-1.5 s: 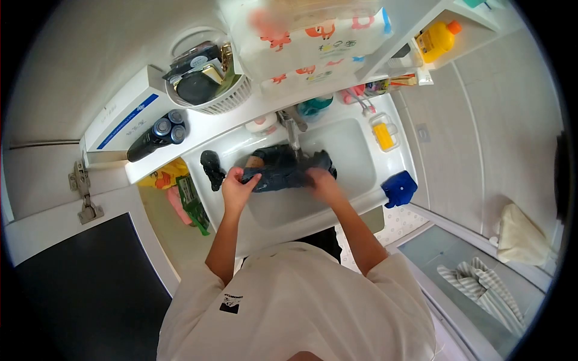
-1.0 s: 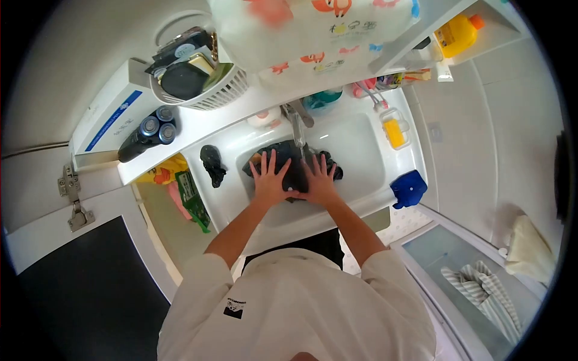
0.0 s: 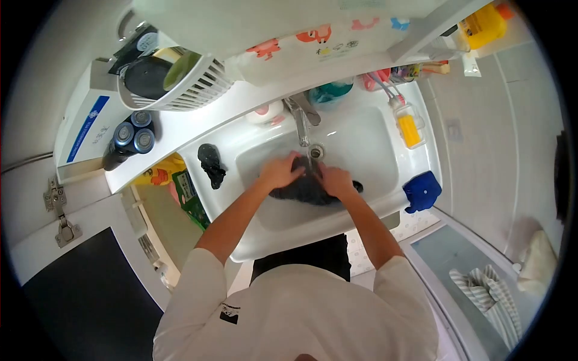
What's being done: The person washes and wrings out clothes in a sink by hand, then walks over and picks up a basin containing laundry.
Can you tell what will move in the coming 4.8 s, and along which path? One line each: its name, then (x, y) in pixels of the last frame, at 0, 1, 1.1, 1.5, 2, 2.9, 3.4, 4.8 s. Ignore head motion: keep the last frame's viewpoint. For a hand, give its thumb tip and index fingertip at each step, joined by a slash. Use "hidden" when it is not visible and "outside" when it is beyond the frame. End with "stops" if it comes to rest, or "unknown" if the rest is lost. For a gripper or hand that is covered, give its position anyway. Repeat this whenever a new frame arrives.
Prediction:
dark gray garment: (305, 185) (311, 193) (310, 194) (312, 191) (325, 179) (314, 174) (320, 176) (290, 195)
left hand: (303, 169)/(297, 160) (305, 179)/(301, 179) (306, 181)/(303, 175) (290, 189)/(280, 190) (303, 151)/(307, 160) (312, 185)/(301, 175) (310, 178)/(307, 164) (277, 192)/(274, 167)
right hand: (317, 178)/(322, 172) (314, 173)/(319, 177) (314, 174)/(320, 177) (345, 171)/(347, 168) (359, 167)/(360, 149) (333, 161)/(319, 133) (328, 209)/(336, 191) (327, 188)/(316, 180)

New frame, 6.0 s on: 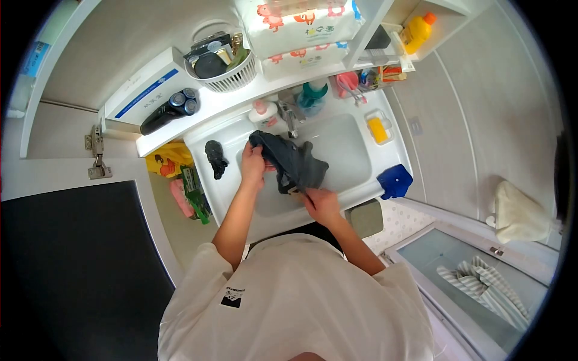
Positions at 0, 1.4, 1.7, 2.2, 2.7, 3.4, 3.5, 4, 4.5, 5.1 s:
dark gray garment: (291, 163) (309, 168) (320, 162) (290, 154) (311, 166) (307, 167) (309, 166) (305, 168) (303, 160) (300, 176)
left hand: (259, 143)/(266, 141) (295, 177)/(293, 165) (305, 182)/(293, 181) (312, 176)/(302, 173) (278, 159)/(273, 143) (279, 141)/(294, 150) (282, 141)/(297, 152) (285, 149)/(302, 126) (312, 159)/(306, 140) (265, 147)/(290, 148)
right hand: (305, 199)/(304, 192) (303, 173)/(309, 157) (323, 152)/(333, 136) (286, 199)/(294, 163) (316, 169)/(323, 164) (319, 163)/(331, 148) (326, 157)/(332, 145) (319, 141)/(305, 140) (331, 138)/(329, 127) (331, 165)/(311, 156)

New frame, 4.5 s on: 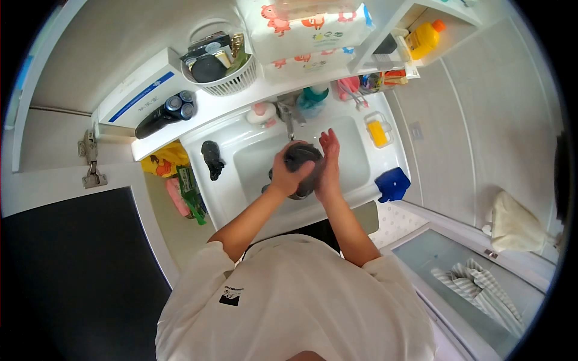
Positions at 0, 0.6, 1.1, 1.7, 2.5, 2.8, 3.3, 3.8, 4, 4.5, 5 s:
dark gray garment: (303, 165) (299, 181) (301, 181) (290, 182) (304, 178) (311, 173) (309, 176) (312, 171) (314, 169) (305, 173) (298, 173)
left hand: (312, 165)/(306, 146) (265, 152)/(290, 154) (264, 151)/(274, 161) (280, 152)/(288, 160) (292, 185)/(297, 152) (296, 192)/(294, 171) (296, 198)/(292, 183) (291, 180)/(291, 158) (285, 172)/(290, 152) (283, 179)/(281, 157) (271, 157)/(275, 146)
right hand: (332, 144)/(330, 131) (330, 169)/(310, 159) (319, 168)/(313, 160) (292, 189)/(291, 177) (324, 165)/(307, 162) (327, 157)/(317, 152) (322, 161)/(318, 158) (328, 157)/(328, 152) (342, 150)/(327, 152) (345, 159)/(329, 166) (319, 201)/(305, 170)

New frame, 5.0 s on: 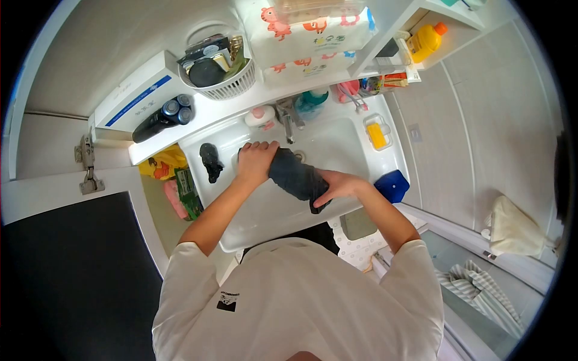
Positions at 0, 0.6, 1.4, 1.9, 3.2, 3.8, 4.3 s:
dark gray garment: (297, 177) (292, 169) (291, 170) (297, 170) (304, 166) (303, 182) (307, 176)
left hand: (270, 161)/(274, 149) (285, 175)/(279, 163) (290, 171)/(294, 170) (296, 176)/(301, 168) (285, 178)/(299, 172) (270, 181)/(302, 160) (282, 186)/(311, 155)
right hand: (318, 206)/(304, 174) (307, 188)/(311, 160) (307, 167)/(310, 151) (314, 164)/(317, 149) (323, 182)/(328, 160) (329, 214)/(294, 196) (326, 188)/(326, 164)

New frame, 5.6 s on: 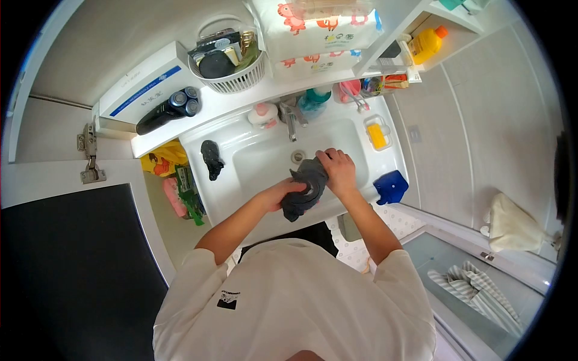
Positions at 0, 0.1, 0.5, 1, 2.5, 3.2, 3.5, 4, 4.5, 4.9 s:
dark gray garment: (306, 187) (307, 184) (316, 165) (322, 174) (292, 180) (229, 145) (228, 140) (224, 151) (217, 150) (217, 150)
small black sock bundle: (211, 159) (211, 159) (211, 159) (211, 159) (211, 159) (211, 159) (211, 159) (206, 155) (200, 159) (202, 166)
left hand: (305, 186)/(316, 187) (308, 184)/(312, 181) (307, 195)/(303, 161) (310, 201)/(314, 170) (296, 207)/(296, 182) (242, 159)/(225, 148) (234, 147)/(213, 134) (211, 162)/(201, 151) (208, 164)/(196, 153) (238, 170)/(232, 160)
right hand: (326, 170)/(319, 155) (328, 168)/(321, 153) (328, 172)/(346, 140) (333, 152)/(331, 156) (288, 153)/(295, 155) (231, 156)/(240, 138) (232, 148)/(240, 125) (220, 148)/(227, 128) (221, 144)/(229, 129) (259, 167)/(260, 159)

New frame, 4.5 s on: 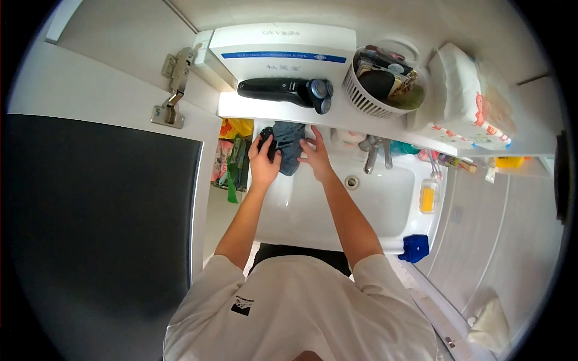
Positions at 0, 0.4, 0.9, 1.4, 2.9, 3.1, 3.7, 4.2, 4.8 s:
green basin with dark laundry: hidden hidden hidden hidden (495, 240) (495, 240) (495, 240) (495, 240) (486, 266)
left hand: (277, 152)/(271, 137) (305, 173)/(304, 161) (353, 227)/(358, 221) (379, 309)/(382, 307) (476, 298)/(474, 284) (485, 281)/(477, 273) (484, 265)/(480, 264) (481, 268)/(480, 266) (471, 295)/(470, 289)
right hand: (301, 141)/(311, 129) (326, 180)/(327, 172) (376, 265)/(375, 261) (369, 339)/(369, 337) (459, 319)/(459, 316) (476, 302)/(476, 299) (494, 280)/(495, 276) (503, 272)/(509, 264) (504, 273)/(510, 265)

